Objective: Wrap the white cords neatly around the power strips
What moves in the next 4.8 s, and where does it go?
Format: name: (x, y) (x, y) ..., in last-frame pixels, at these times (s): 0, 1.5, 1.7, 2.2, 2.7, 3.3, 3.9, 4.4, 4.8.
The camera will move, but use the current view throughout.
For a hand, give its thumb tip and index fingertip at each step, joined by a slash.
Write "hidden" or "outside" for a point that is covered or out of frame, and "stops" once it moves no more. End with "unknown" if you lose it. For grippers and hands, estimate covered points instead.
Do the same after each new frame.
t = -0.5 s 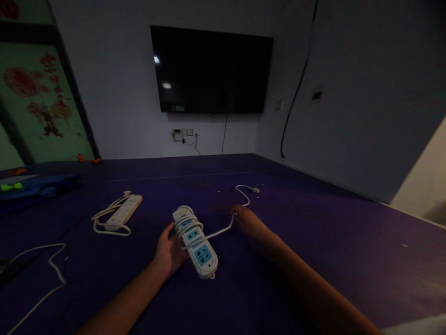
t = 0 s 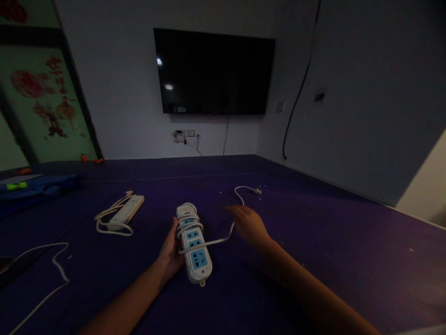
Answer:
left hand: (180, 219)/(194, 223) (187, 228)/(196, 228) (187, 229)/(193, 225) (182, 222)/(192, 223) (179, 222)/(197, 228) unknown
right hand: (234, 216)/(225, 211) (216, 230)/(211, 235) (221, 223)/(216, 228) (211, 240)/(206, 238) (217, 230)/(215, 228) (224, 223)/(225, 220) (228, 226)/(248, 245) (236, 219)/(244, 218) (234, 219)/(241, 222)

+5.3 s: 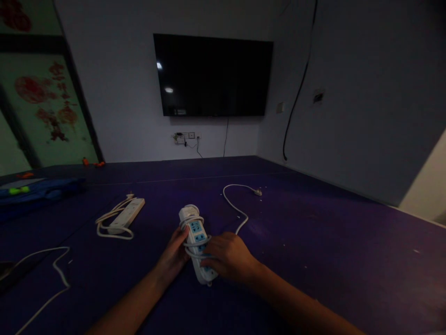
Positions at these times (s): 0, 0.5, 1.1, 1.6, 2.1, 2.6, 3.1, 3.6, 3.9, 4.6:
white power strip with blue sockets and white cord: (198, 245) (202, 249) (199, 243) (198, 247) (199, 242) (203, 248) (211, 249) (206, 239) (200, 241) (199, 242)
left hand: (192, 228)/(195, 225) (190, 225)/(202, 228) (197, 237)/(195, 226) (201, 244)/(197, 223) (192, 229)/(191, 217) (199, 237)/(186, 219) (196, 238)/(199, 222) (200, 242)/(200, 225) (195, 234)/(204, 231) (201, 242)/(199, 225)
right hand: (201, 268)/(208, 259) (212, 238)/(209, 240) (213, 237)/(208, 237) (222, 228)/(216, 228) (227, 226)/(214, 221) (212, 246)/(198, 238) (218, 232)/(210, 230) (220, 229)/(215, 228) (217, 233)/(212, 232) (234, 214)/(229, 213)

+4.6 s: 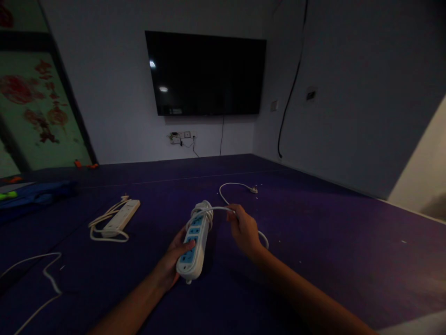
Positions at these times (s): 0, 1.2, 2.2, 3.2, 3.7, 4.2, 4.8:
white power strip with blue sockets and white cord: (195, 241) (202, 246) (186, 241) (196, 249) (196, 241) (189, 248) (188, 255)
left hand: (197, 241)/(195, 224) (207, 251)/(194, 225) (180, 226)/(190, 224) (196, 234)/(197, 228) (187, 228)/(195, 228) (183, 226)/(196, 231) (189, 232)/(197, 238)
right hand: (230, 212)/(225, 211) (214, 229)/(212, 217) (226, 217)/(225, 219) (206, 241)/(197, 234) (210, 235)/(204, 232) (211, 240)/(203, 235) (227, 216)/(221, 212)

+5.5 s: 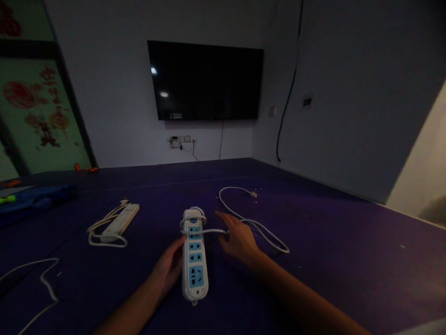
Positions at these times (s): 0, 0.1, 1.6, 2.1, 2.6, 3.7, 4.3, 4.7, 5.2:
white power strip with blue sockets and white cord: (194, 254) (194, 254) (187, 265) (186, 257) (179, 254) (183, 256) (184, 258) stops
left hand: (189, 239)/(193, 238) (189, 239)/(193, 239) (191, 239)/(199, 253) (188, 236)/(203, 243) (181, 233)/(190, 236) (190, 236)/(187, 230) (189, 240)/(179, 224) (190, 237)/(176, 224) (193, 239)/(194, 235)
right hand: (223, 235)/(215, 217) (218, 238)/(209, 217) (210, 244)/(197, 233) (226, 225)/(219, 216) (241, 213)/(234, 208) (248, 216)/(239, 199) (199, 239)/(198, 231) (217, 225)/(209, 224) (239, 223)/(230, 224)

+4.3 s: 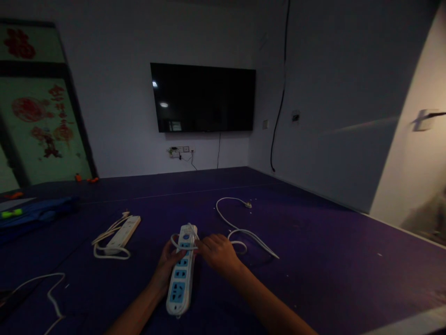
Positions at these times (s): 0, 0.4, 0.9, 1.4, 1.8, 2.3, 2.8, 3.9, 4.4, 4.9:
white power strip with blue sockets and white cord: (183, 269) (183, 269) (186, 269) (188, 272) (195, 291) (183, 267) (191, 280) (171, 254) (173, 268) (174, 282)
left hand: (187, 252)/(178, 236) (188, 248)/(175, 236) (190, 251)/(192, 247) (193, 253)/(184, 234) (203, 273)/(185, 238) (187, 247)/(178, 236) (198, 258)/(196, 245) (171, 240)/(174, 235) (183, 257)/(183, 237) (188, 281)/(194, 254)
right hand: (196, 250)/(195, 243) (213, 237)/(205, 236) (231, 236)/(223, 236) (215, 245)/(203, 232) (216, 234)/(210, 223) (257, 217)/(259, 209) (270, 221)/(272, 214) (255, 231)/(259, 224) (271, 215)/(272, 214) (272, 213)/(273, 213)

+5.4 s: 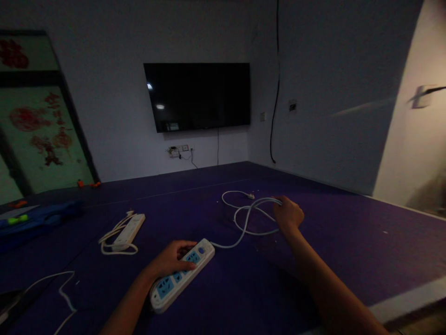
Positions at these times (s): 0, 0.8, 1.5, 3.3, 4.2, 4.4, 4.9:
white power strip with blue sockets and white cord: (183, 274) (172, 245) (168, 247) (161, 262) stops
left hand: (196, 267)/(200, 247) (191, 242)/(193, 220) (218, 188)/(217, 188) unknown
right hand: (275, 199)/(276, 200) (248, 185)/(241, 180) (227, 178)/(225, 173) (244, 163)/(241, 170) (229, 168)/(231, 170) (262, 156)/(262, 160) (265, 162)/(268, 166)

